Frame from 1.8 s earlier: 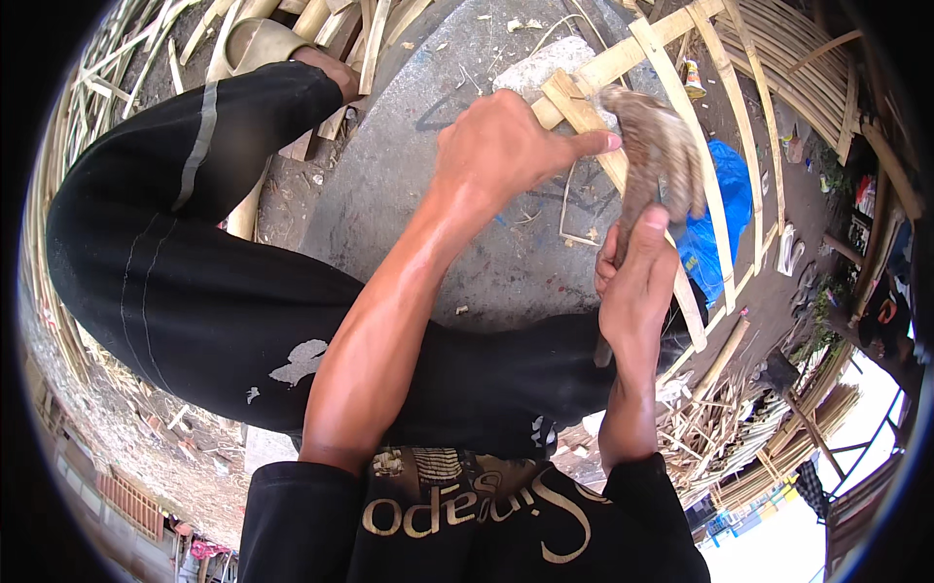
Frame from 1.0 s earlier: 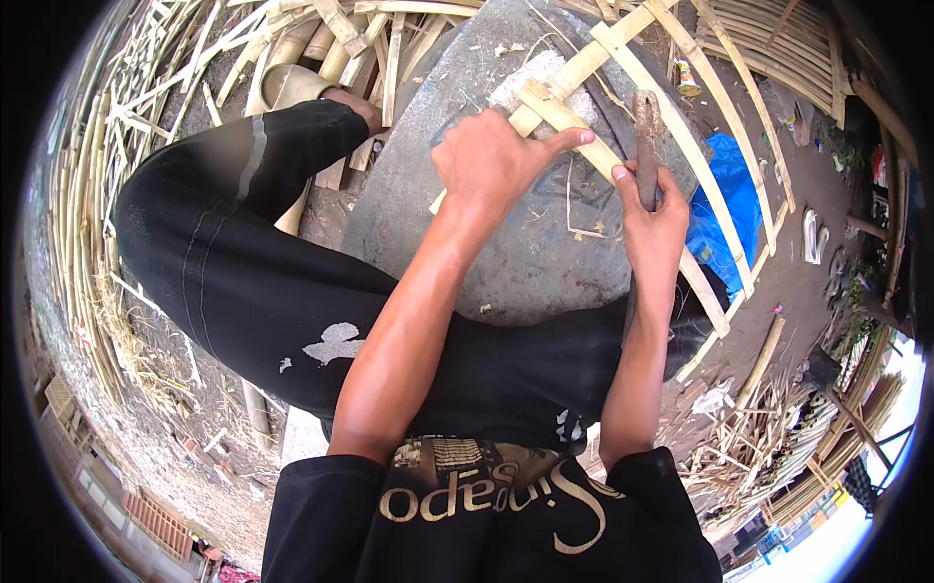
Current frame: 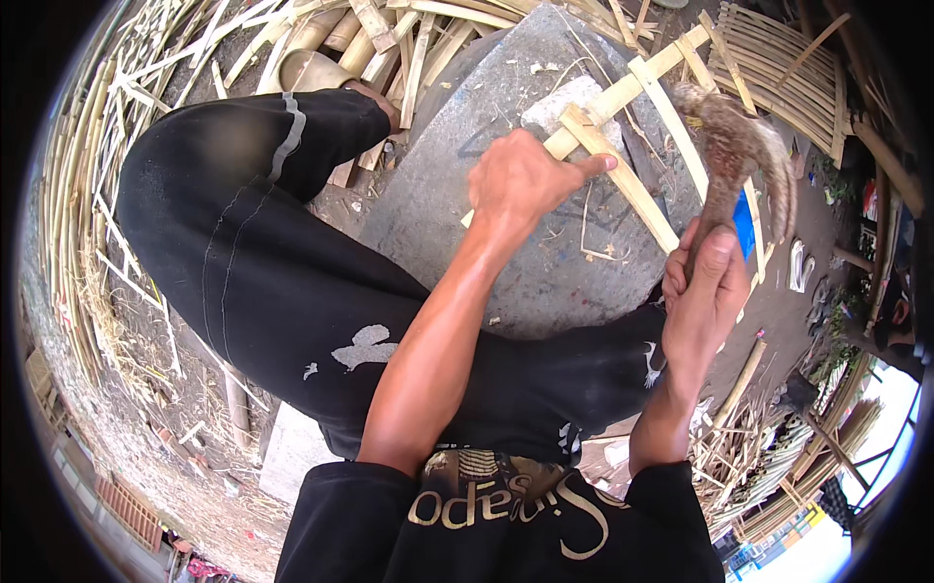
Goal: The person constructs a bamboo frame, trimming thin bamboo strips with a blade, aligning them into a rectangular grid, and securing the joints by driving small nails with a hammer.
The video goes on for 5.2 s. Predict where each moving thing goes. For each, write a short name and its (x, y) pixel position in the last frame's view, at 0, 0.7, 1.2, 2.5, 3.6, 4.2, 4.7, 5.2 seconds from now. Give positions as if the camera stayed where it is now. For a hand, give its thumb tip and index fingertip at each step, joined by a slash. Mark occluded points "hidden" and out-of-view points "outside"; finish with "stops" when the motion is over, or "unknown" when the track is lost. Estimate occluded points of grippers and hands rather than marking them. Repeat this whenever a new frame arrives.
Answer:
rusty claw hammer: (721, 204) (649, 220) (670, 158) (656, 155) (673, 85) (641, 187) (646, 295) (590, 283)
bamboo grid frame: (698, 160) (712, 175) (723, 179) (719, 159) (710, 168) (704, 178) (696, 172) (699, 180)
cracked bamboo slat: (657, 226) (654, 220) (648, 211) (648, 207) (661, 205) (638, 208) (648, 218) (649, 227)
left hand: (608, 172)/(539, 178) (609, 170)/(539, 181) (605, 173)/(529, 183) (606, 173)/(531, 186) (599, 155)/(533, 179) (575, 178)/(516, 205) (576, 172)/(510, 133) (547, 135)/(526, 144)
right hand: (722, 231)/(678, 247) (673, 214)/(631, 248) (660, 176)/(677, 145) (657, 169)/(654, 125) (654, 87)/(648, 73) (641, 194)/(644, 176) (637, 296)/(639, 286) (588, 292)/(599, 270)

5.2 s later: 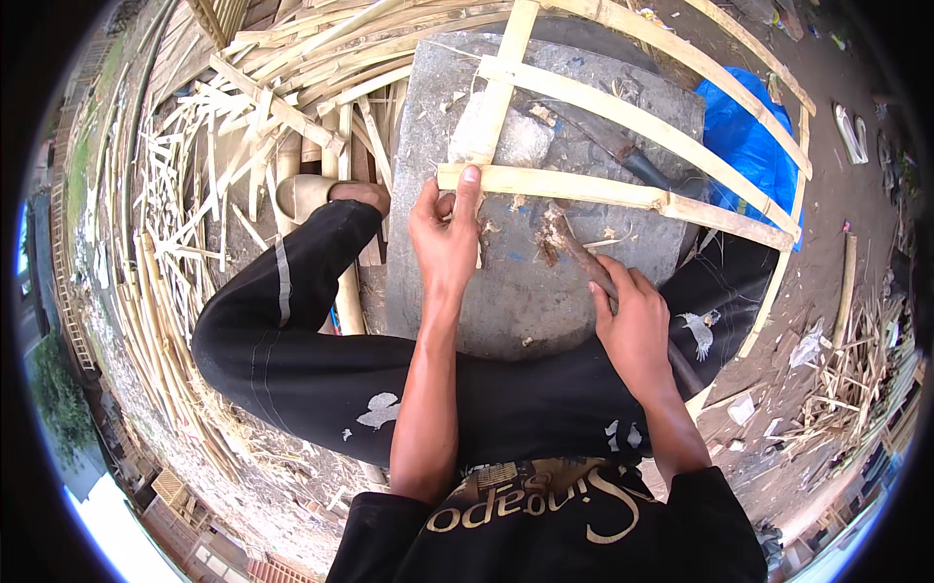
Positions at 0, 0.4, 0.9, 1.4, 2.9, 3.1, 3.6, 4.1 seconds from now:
rusty claw hammer: (598, 277) (628, 299) (808, 301) (631, 169) (673, 161) (679, 161) (662, 179) (697, 196)
bamboo grid frame: (657, 117) (658, 115) (638, 38) (390, 30) (388, 54) (406, 52) (405, 55) (400, 63)
cracked bamboo slat: (628, 197) (612, 204) (636, 186) (498, 73) (507, 47) (517, 47) (514, 66) (546, 63)
left hand: (472, 171)/(471, 181) (463, 181)/(478, 224) (411, 211)/(463, 235) (360, 202)/(414, 202) (468, 137)/(525, 129) (502, 128)/(558, 137) (422, 188)/(406, 200) (260, 200)/(257, 226)
right hand: (599, 287)/(603, 260) (615, 300)/(635, 299) (783, 285)/(774, 311) (591, 173)/(615, 205) (613, 145)/(652, 167) (629, 140)/(659, 159) (621, 155)/(643, 174) (678, 151)/(672, 154)

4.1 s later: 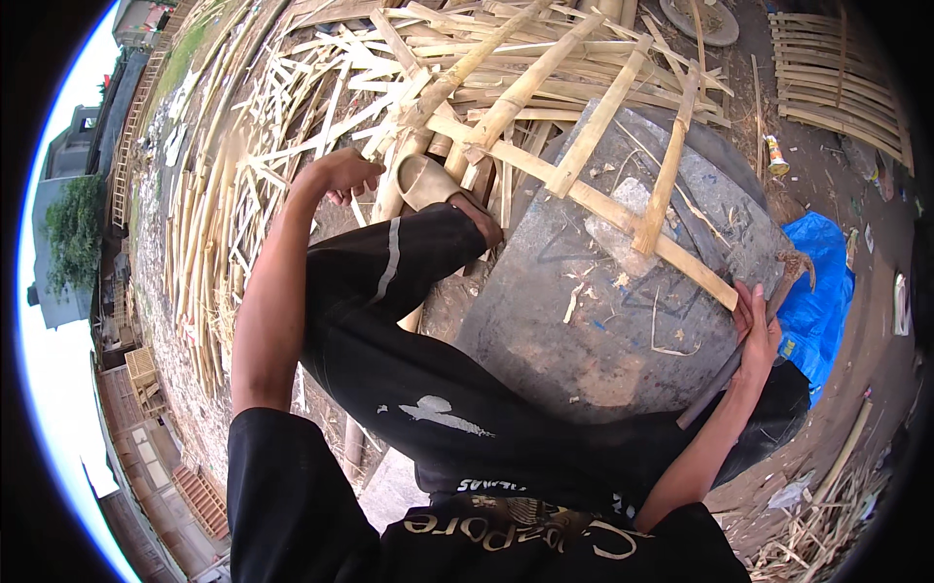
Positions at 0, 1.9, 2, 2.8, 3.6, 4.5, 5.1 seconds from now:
rusty claw hammer: (756, 328) (702, 205) (705, 206) (560, 13) (726, 255) (727, 304) (647, 372)
bamboo grid frame: (562, 109) (571, 103) (571, 102) (510, 95) (545, 89) (583, 116) (583, 116)
cracked bamboo slat: (673, 157) (681, 161) (685, 163) outside (464, 17) stops
long wide bamboo strip: hidden hidden hidden hidden (369, 74) (288, 35) (332, 54)
left hand: (382, 169)/(367, 191) (361, 166)/(355, 159) (364, 168)/(359, 160) (368, 181)/(362, 178) (425, 87)/(413, 75) outside unknown
right hand: (757, 285)/(750, 285) (661, 189)/(679, 194) (667, 189)/(683, 191) outside (678, 259)/(706, 228) (688, 292)/(697, 311) (611, 361)/(626, 340)

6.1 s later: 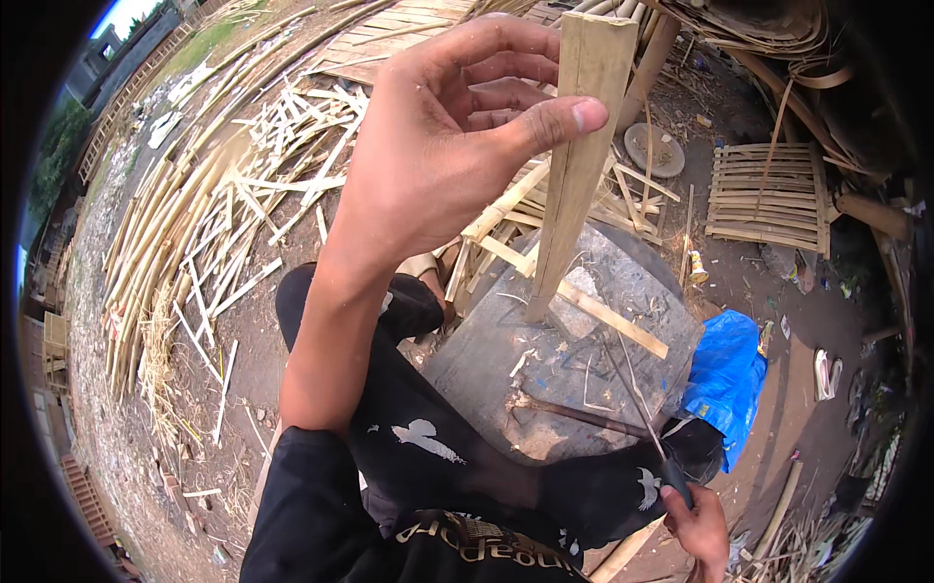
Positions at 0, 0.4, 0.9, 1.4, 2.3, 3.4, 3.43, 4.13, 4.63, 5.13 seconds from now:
long wide bamboo strip: (576, 168) (558, 148) (622, 195) (633, 164) (628, 178) (585, 181) (578, 177) (611, 181) (630, 183) (622, 223)
black-handled machete: (645, 415) (708, 423) (733, 283) (732, 281) (708, 234) (670, 146) (685, 158) (736, 169) (695, 166) (542, 284)
left hand: (598, 120)/(574, 64) (553, 56)/(619, 89) (645, 150)/(632, 124) (650, 142)/(642, 115) (648, 136)/(646, 103) (614, 89)/(601, 66) (602, 87)/(588, 63) (656, 136)/(647, 109) (646, 104)/(631, 67) (576, 50)/(544, 22)
right hand: (666, 488)/(667, 510) (734, 539)/(716, 549) (733, 529)/(674, 522) (731, 522)/(671, 514) (772, 430)/(675, 451) (748, 326)/(654, 372) (771, 333)/(672, 375) (789, 305)/(689, 368) (719, 262)/(652, 335) (556, 348)/(548, 387)

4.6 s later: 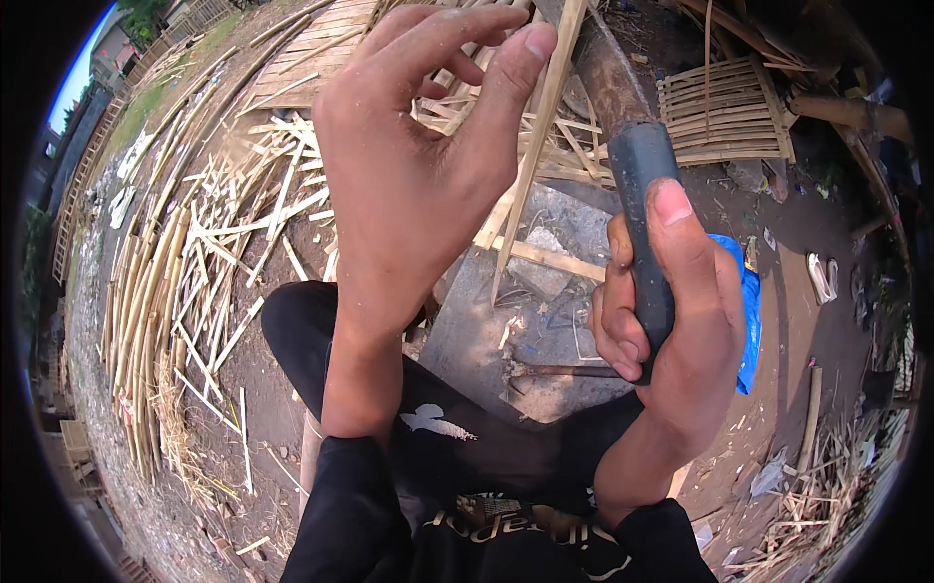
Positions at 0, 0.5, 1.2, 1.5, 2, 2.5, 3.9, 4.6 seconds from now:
long wide bamboo strip: (537, 131) (535, 170) (391, 224) (346, 245) (264, 267) (277, 305) (348, 249) (283, 263)
thin bamboo offcut strip: hidden (567, 132) (398, 159) (305, 168) (288, 214) (292, 252) (588, 345) (569, 162)
black-handled machete: (620, 102) (511, 257) (471, 289) (466, 290) (477, 300) (487, 342) (458, 336) (458, 336)
left hand: (531, 53)/(511, 23) (434, 26)/(411, 10) unknown
right hand: (649, 183)/(603, 272) (530, 311)/(534, 351) (495, 331)/(498, 364) (485, 349)/(491, 375) (493, 356)/(492, 381) (480, 374)/(486, 392) (589, 354)/(575, 343) (480, 172)/(487, 158)

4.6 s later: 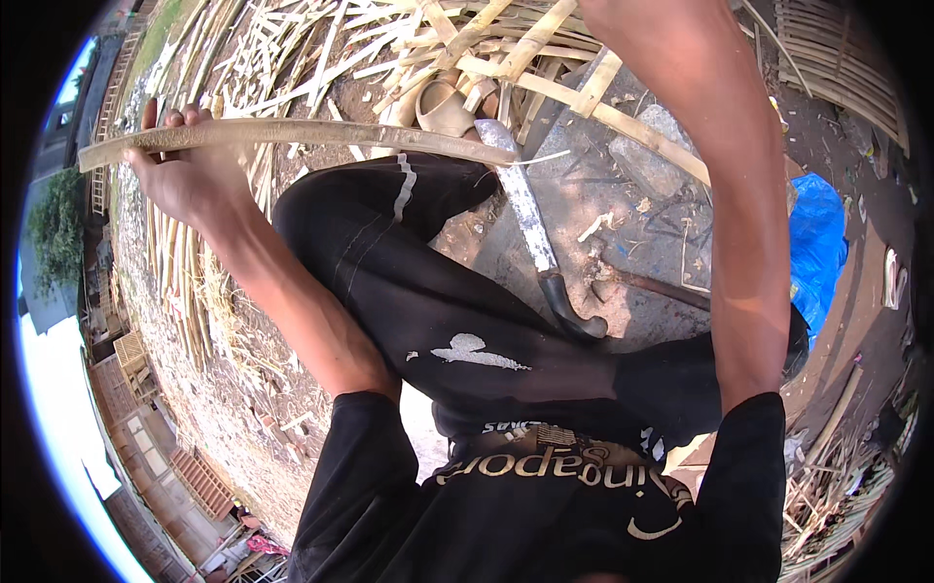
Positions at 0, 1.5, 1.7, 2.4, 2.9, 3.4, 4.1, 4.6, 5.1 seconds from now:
bamboo grid frame: (569, 58) (569, 58) (569, 58) (569, 58) (569, 58) (569, 58) (569, 58) (569, 58) (601, 34)
long wide bamboo strip: (306, 133) outside (774, 22) outside (556, 18) (559, 16) outside (607, 70) (696, 148)
black-handled machete: (531, 226) (824, 288) (843, 258) (712, 148) (706, 142) (711, 149) (745, 149) (756, 145) (756, 145)
right hand: (626, 6)/outside (805, 405)/(799, 398) (837, 325)/(806, 334) (740, 199)/(727, 215) (731, 199)/(725, 210) (723, 198)/(718, 212) (753, 211)/(758, 222) (632, 247)/(650, 206) (690, 145)/(675, 152)

